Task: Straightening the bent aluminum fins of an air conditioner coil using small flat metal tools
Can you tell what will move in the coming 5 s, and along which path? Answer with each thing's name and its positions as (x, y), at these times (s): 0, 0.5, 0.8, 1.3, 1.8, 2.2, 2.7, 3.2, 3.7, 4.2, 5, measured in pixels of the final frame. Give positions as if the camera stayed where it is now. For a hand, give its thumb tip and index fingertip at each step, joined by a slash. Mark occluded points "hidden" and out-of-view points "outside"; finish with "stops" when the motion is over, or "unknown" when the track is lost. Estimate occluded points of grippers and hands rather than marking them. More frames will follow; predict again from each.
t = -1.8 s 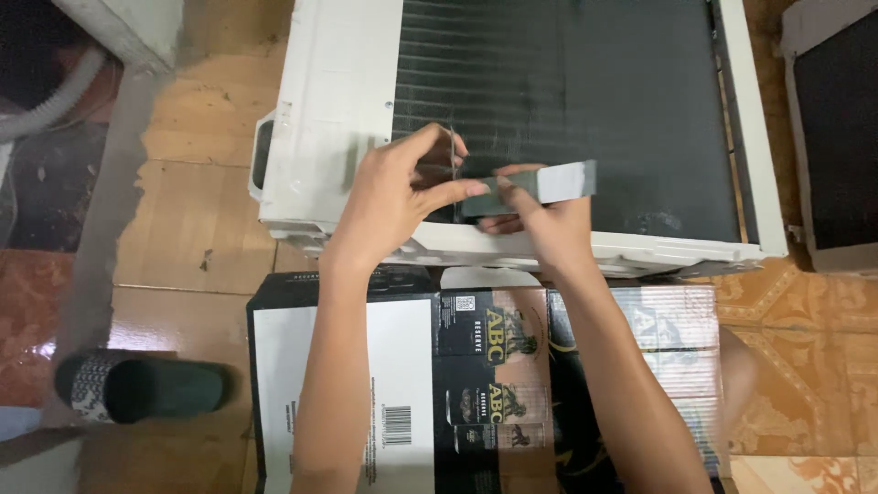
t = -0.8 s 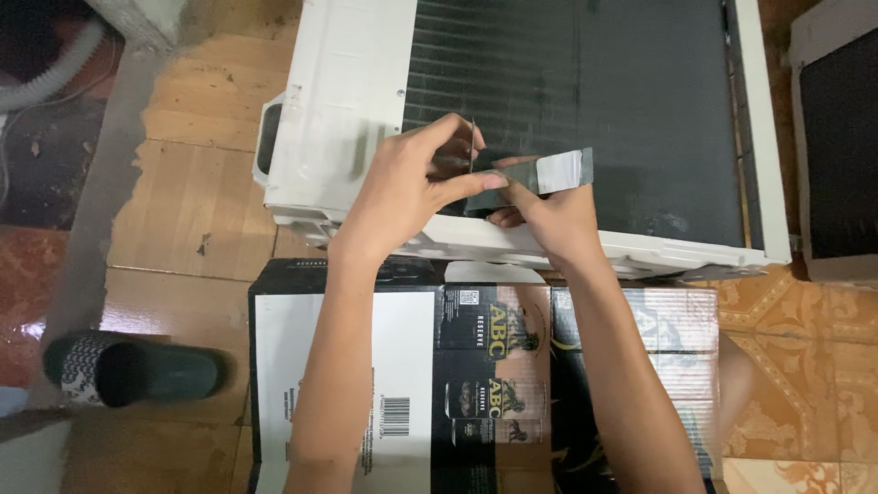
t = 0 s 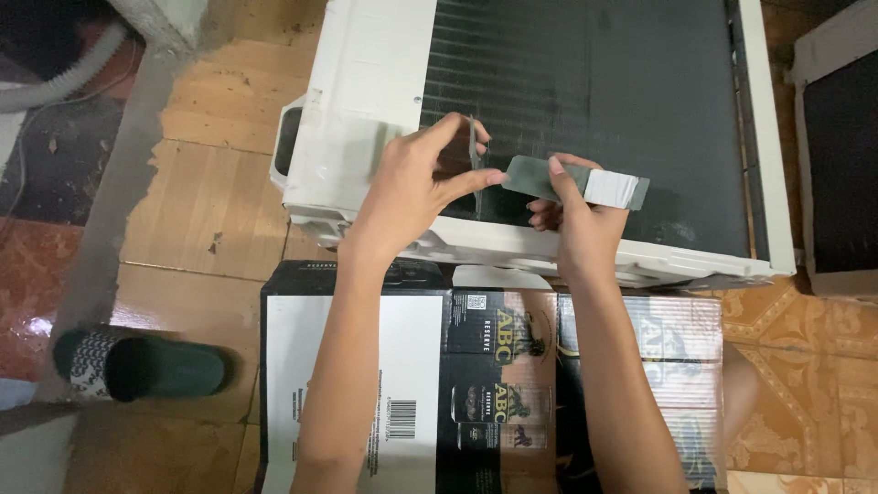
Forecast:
flat metal blade with white tape: (575, 182) (560, 180) (544, 181) (542, 180) (534, 170) (521, 152) (501, 140) (505, 165) (504, 192) (503, 195) (503, 214)
left hand: (505, 181)/(485, 141) (508, 184)/(489, 142) (505, 180)/(493, 136) (516, 187)/(503, 143) (517, 188)/(504, 142) (521, 201)/(498, 150) (506, 174)/(491, 150) (497, 187)/(491, 147) stops
right hand: (557, 164)/(557, 161) (531, 187)/(541, 156) (510, 185)/(528, 153) (507, 179)/(526, 153) (507, 167)/(517, 145) (502, 161)/(503, 139) (492, 157)/(493, 146) (499, 184)/(493, 150) (494, 196)/(489, 176) (491, 195)/(487, 178) (491, 206)/(490, 185)

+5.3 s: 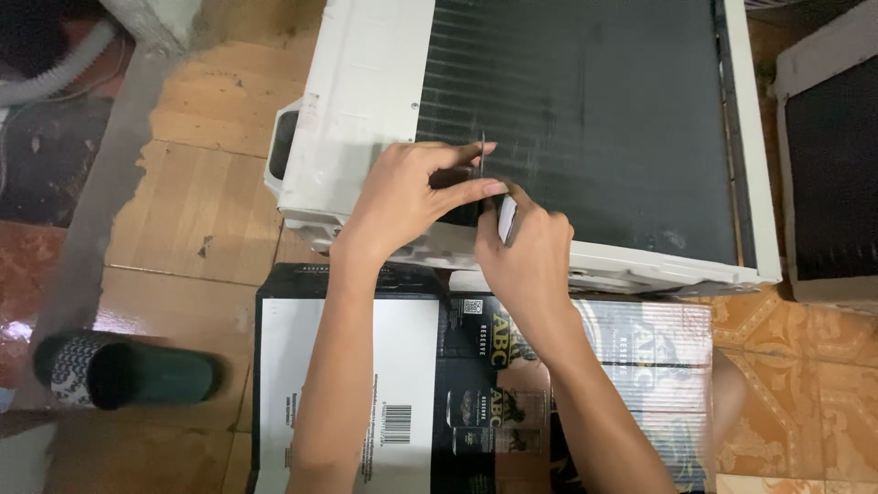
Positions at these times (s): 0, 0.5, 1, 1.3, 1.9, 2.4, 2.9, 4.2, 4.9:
flat metal blade with white tape: (505, 215) (531, 191) (527, 184) (525, 172) (505, 166) (514, 178) (539, 190) stops
left hand: (504, 192)/(490, 149) (507, 190)/(494, 147) (502, 185)/(496, 143) (499, 177)/(493, 142) stops
right hand: (491, 208)/(492, 192) (487, 189)/(515, 197) (484, 183)/(517, 196) (509, 182)/(502, 174) (481, 182)/(499, 187) (497, 188)/(494, 192) (506, 186)/(502, 178) (513, 181)/(507, 176) (520, 180)/(512, 178)

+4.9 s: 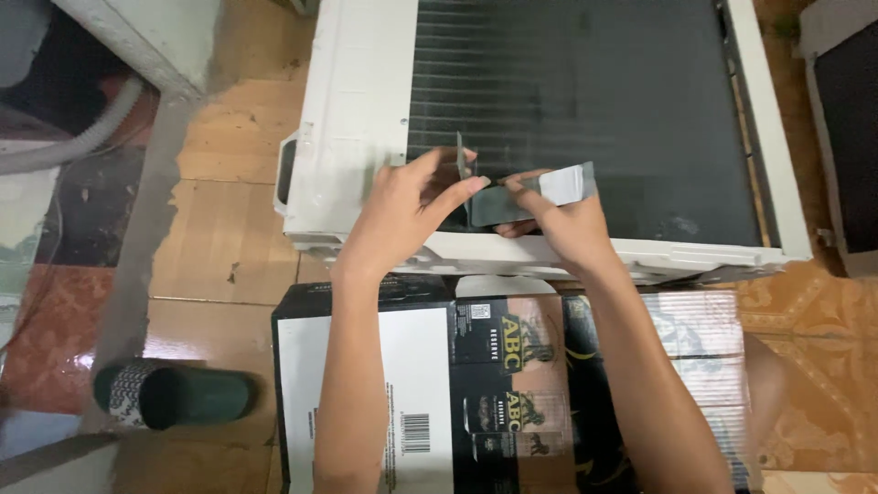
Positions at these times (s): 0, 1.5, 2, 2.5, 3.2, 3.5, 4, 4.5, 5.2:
left hand: (481, 183)/(475, 161) (492, 199)/(483, 172) (490, 200)/(479, 174) (483, 208)/(480, 174) (481, 192)/(477, 166) stops
right hand: (515, 186)/(508, 184) (503, 204)/(501, 196) (500, 206)/(499, 196) (504, 203)/(500, 193) (503, 199)/(500, 191) (514, 187)/(512, 182) stops

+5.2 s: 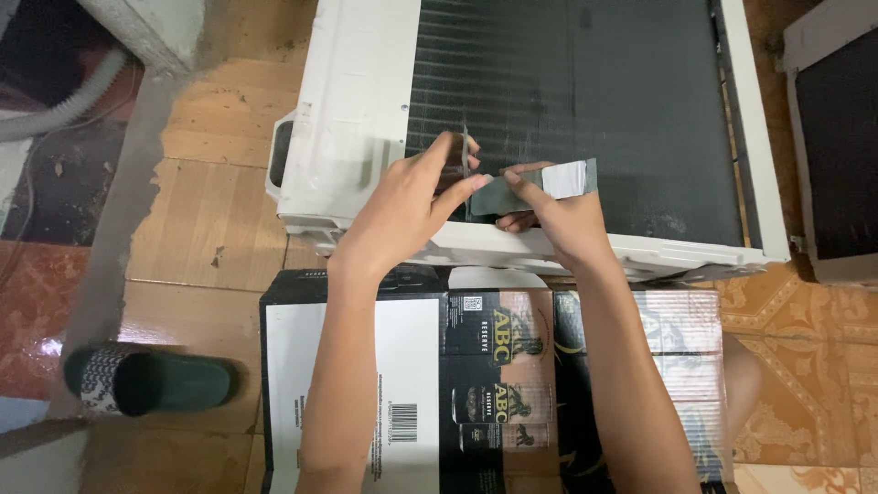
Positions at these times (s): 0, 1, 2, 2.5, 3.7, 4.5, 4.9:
flat metal blade with white tape: (535, 187) (533, 188) (533, 187) (530, 187) (529, 185) (533, 188) (558, 186)
left hand: (483, 179)/(474, 154) (476, 161)/(467, 135) (475, 161)/(469, 132) (481, 162)/(476, 130) (480, 162)/(474, 137) (486, 169)/(471, 145) (488, 166)/(476, 138)
right hand: (510, 178)/(508, 174) (512, 179)/(509, 176) (510, 178)/(509, 175) (506, 178)/(505, 173) (507, 176)/(506, 171) (511, 175)/(509, 173) (540, 168)/(537, 167)

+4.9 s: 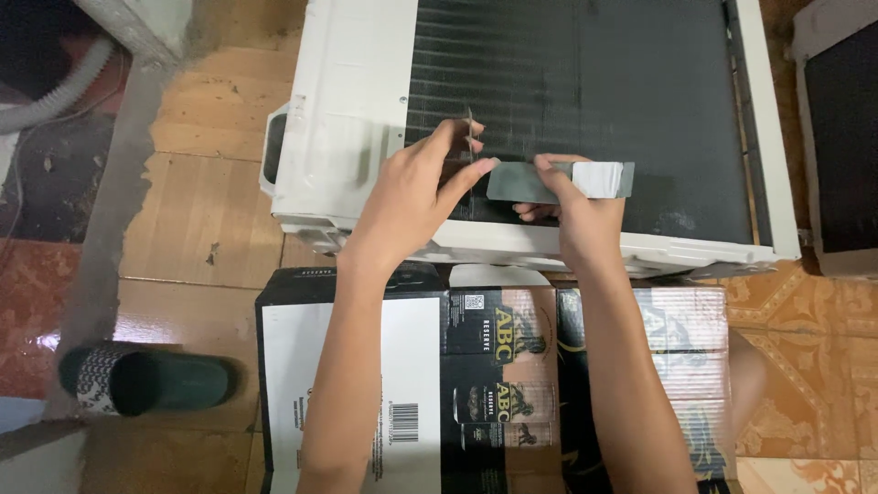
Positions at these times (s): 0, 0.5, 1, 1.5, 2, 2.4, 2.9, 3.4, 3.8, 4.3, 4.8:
flat metal blade with white tape: (561, 181) (553, 180) (543, 181) (536, 176) stops
right hand: (543, 163)/(540, 161) (533, 163)/(531, 163) (519, 167)/(520, 163) (513, 166)/(513, 163) (513, 168)/(513, 163) (514, 167)/(512, 162) (509, 168)/(508, 164) (511, 169)/(511, 164) (512, 167)/(507, 164) (514, 169)/(509, 162) (511, 173)/(507, 170)

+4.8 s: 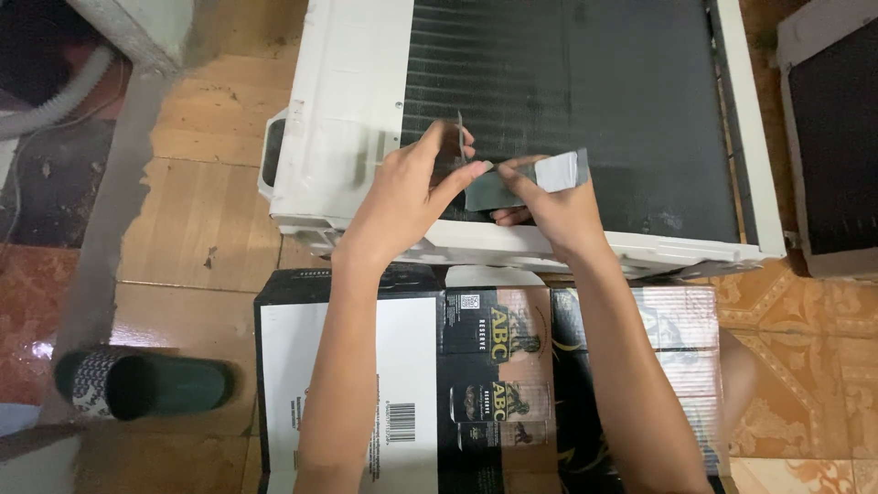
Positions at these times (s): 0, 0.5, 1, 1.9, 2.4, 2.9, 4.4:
left hand: (482, 164)/(467, 141) (484, 173)/(470, 149) (492, 173)/(476, 153) (493, 182)/(474, 156) (488, 183)/(473, 159) (490, 185)/(473, 161) (471, 214)/(460, 130)
right hand: (506, 173)/(503, 170) (500, 172)/(500, 168) (504, 172)/(500, 168) (488, 188)/(488, 182) (500, 183)/(499, 179) (503, 181)/(501, 177) (504, 189)/(510, 160)

